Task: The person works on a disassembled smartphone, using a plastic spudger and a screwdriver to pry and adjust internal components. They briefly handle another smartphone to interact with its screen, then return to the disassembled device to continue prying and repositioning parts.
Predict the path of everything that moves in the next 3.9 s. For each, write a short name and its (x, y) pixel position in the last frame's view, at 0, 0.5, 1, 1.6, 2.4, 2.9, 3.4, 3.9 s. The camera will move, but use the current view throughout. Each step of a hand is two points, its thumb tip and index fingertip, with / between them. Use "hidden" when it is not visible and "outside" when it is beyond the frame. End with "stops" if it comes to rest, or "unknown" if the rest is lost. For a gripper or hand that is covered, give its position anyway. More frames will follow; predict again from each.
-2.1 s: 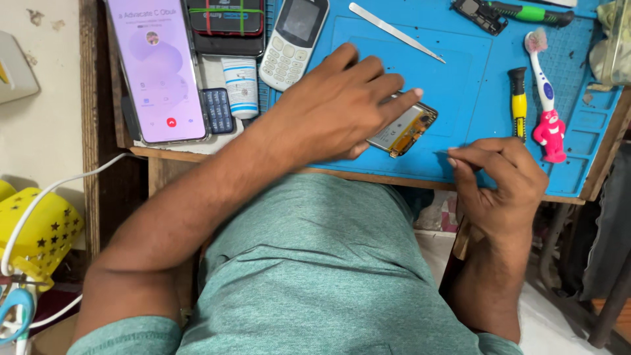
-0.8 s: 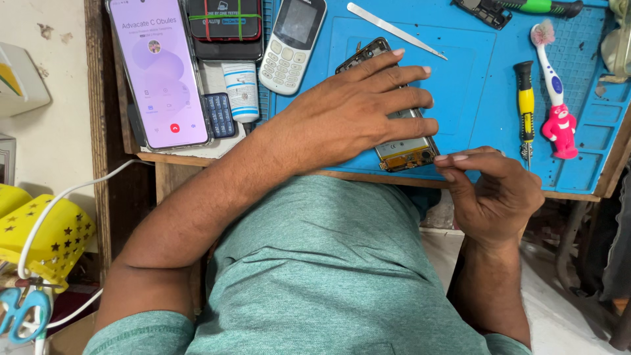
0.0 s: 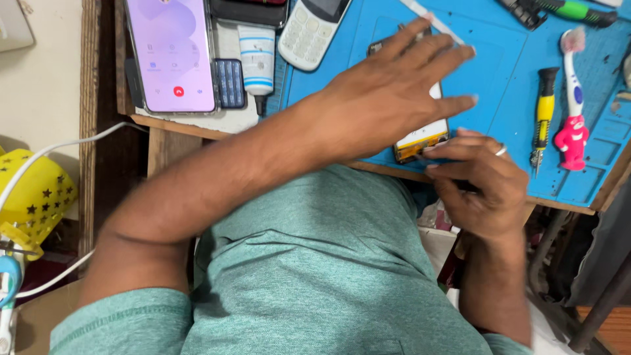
disassembled smartphone: (409, 97) (415, 92) (415, 94) (414, 95) (425, 100) (416, 115) (445, 99) (415, 116)
small thin pry blade: (422, 159) (414, 155) hidden hidden (486, 128) (484, 129) hidden hidden
left hand: (434, 112)/(477, 92) (387, 175)/(411, 124) (385, 176)/(408, 124) (383, 177)/(406, 126) (369, 137)/(443, 108) (384, 137)/(445, 113) (435, 118)/(445, 82) (422, 97)/(419, 76)
right hand: (434, 169)/(439, 170) (425, 161)/(432, 163) (419, 167)/(424, 167) (420, 164)/(426, 168) (496, 137)/(504, 143) (476, 141)/(496, 133) (492, 142)/(520, 122) (491, 104)/(488, 67)

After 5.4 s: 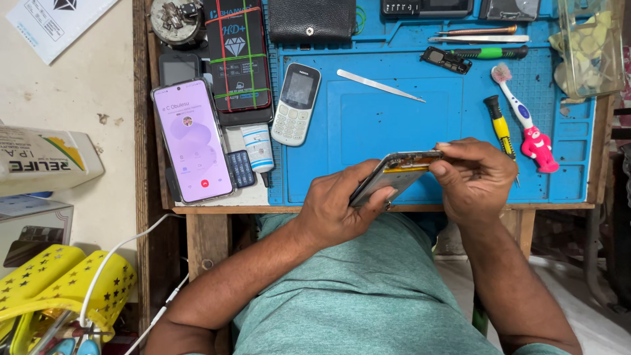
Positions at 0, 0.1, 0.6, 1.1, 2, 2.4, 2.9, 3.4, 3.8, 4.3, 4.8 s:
disassembled smartphone: (391, 180) (393, 182) (392, 180) (388, 176) (380, 163) (348, 139) (331, 141) (341, 150) (334, 143) (331, 138) (335, 137)
left hand: (393, 194)/(385, 165) (395, 196)/(387, 168) (394, 195)/(390, 163) (385, 184)/(377, 151) (340, 171)/(374, 109) (379, 180)/(360, 99) (370, 150)/(368, 112) (382, 158)/(382, 119) (374, 155)/(371, 114) (372, 151)/(365, 111) (374, 151)/(372, 113)
right hand: (435, 167)/(444, 150) (437, 168)/(448, 151) (433, 160)/(445, 151) (435, 157)/(432, 138) (440, 144)/(434, 130) (405, 165)/(400, 143) (379, 176)/(386, 166) (386, 176)/(391, 170) (384, 176)/(391, 171) (378, 174)/(382, 170) (375, 175)/(382, 174)

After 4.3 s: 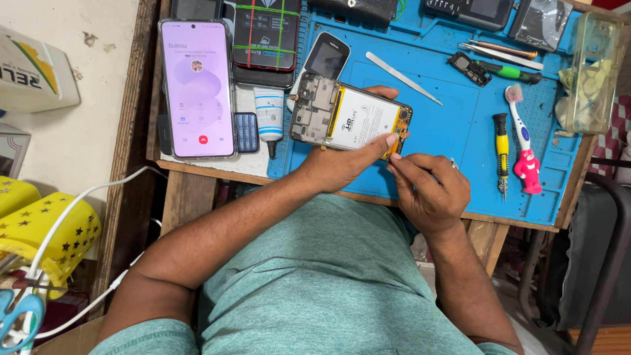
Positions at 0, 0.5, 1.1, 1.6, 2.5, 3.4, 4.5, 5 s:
disassembled smartphone: (351, 116) (354, 117) (384, 146) (419, 143) (414, 146) (416, 142) (414, 147) (427, 151)
left hand: (392, 138)/(393, 95) (392, 139)/(398, 99) (394, 187)/(412, 131) (404, 144)/(413, 123) (393, 130)/(398, 138) (403, 157)/(402, 145) (394, 141)/(401, 120) (405, 157)/(410, 125)
right hand: (386, 164)/(395, 159) (383, 164)/(394, 163) (424, 176)/(439, 155) (437, 160)/(447, 144) (427, 165)/(441, 146) (421, 163)/(430, 147) (424, 168)/(431, 148) (437, 172)/(445, 152)

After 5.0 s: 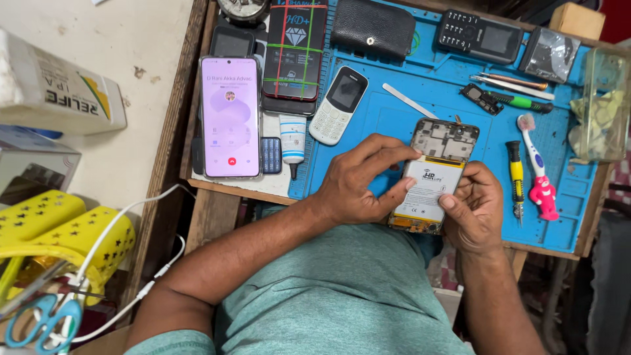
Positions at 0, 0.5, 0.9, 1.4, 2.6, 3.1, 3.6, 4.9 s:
disassembled smartphone: (434, 177) (429, 175) (428, 179) (431, 181) (418, 193) (410, 196) (413, 195) (414, 192)
left hand: (412, 183)/(416, 153) (413, 208)/(425, 142) (415, 217)/(428, 146) (416, 225)/(432, 152) (416, 197)/(421, 166) (407, 201)/(414, 169) (409, 201)/(417, 166) (411, 194)/(417, 161)
right hand: (445, 197)/(452, 179) (441, 186)/(429, 157) (432, 185)/(418, 162) (432, 185)/(420, 166) (463, 183)/(461, 153) (456, 172)/(458, 162) (437, 176)/(444, 173) (472, 164)/(475, 149)

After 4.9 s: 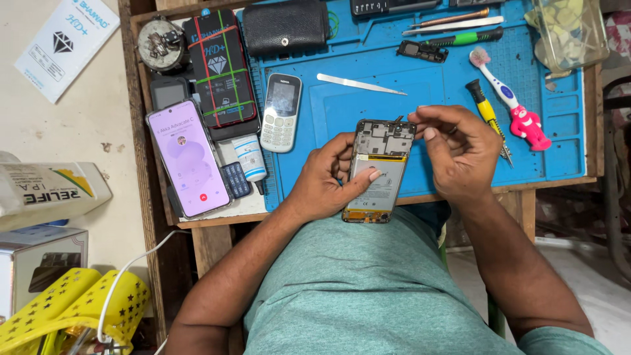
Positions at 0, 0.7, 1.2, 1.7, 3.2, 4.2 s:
disassembled smartphone: (379, 172) (375, 182) (372, 187) (383, 179) (374, 139) (361, 125)
clear plastic phone case: (570, 20) (570, 20) (570, 20) (570, 20) (570, 20) (435, 95)
left hand: (375, 175)/(373, 140) (373, 180)/(378, 145) (374, 187)/(377, 150) (377, 197)/(381, 143) (369, 166)/(358, 108) (359, 153)/(342, 96)
right hand: (427, 125)/(422, 110) (407, 147)/(402, 132) (394, 147)/(399, 136) (401, 137)/(409, 122) (465, 105)/(479, 97) (448, 145)/(496, 92)

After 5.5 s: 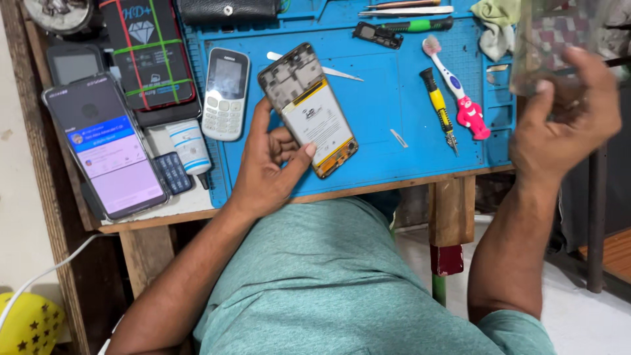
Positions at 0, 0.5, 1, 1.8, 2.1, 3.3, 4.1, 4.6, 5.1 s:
disassembled smartphone: (309, 109) (277, 138) (298, 150) (299, 149) (304, 153) (313, 156) (312, 138) (308, 138) (305, 137)
clear plastic phone case: (557, 35) (503, 7) (489, 29) stops
small black phone speaker module: (379, 35) (379, 35) (377, 37) (427, 25) (436, 85) (389, 141) (360, 138) (355, 137) (352, 135)
left hand: (310, 149)/(285, 92) (278, 164)/(258, 127) (295, 170)/(277, 130) (300, 184)/(273, 131) (281, 187)/(289, 174) (321, 196)/(335, 138) (332, 169)/(335, 130) (331, 169)/(337, 132) (326, 163)/(351, 137)
right hand: (553, 84)/(567, 57) (504, 68)/(489, 40) (395, 49)/(389, 25) (425, 42)/(429, 20) (426, 81)/(424, 75) (388, 143)/(393, 115) (364, 140)/(362, 112) (356, 142)/(355, 110) (349, 156)/(354, 111)

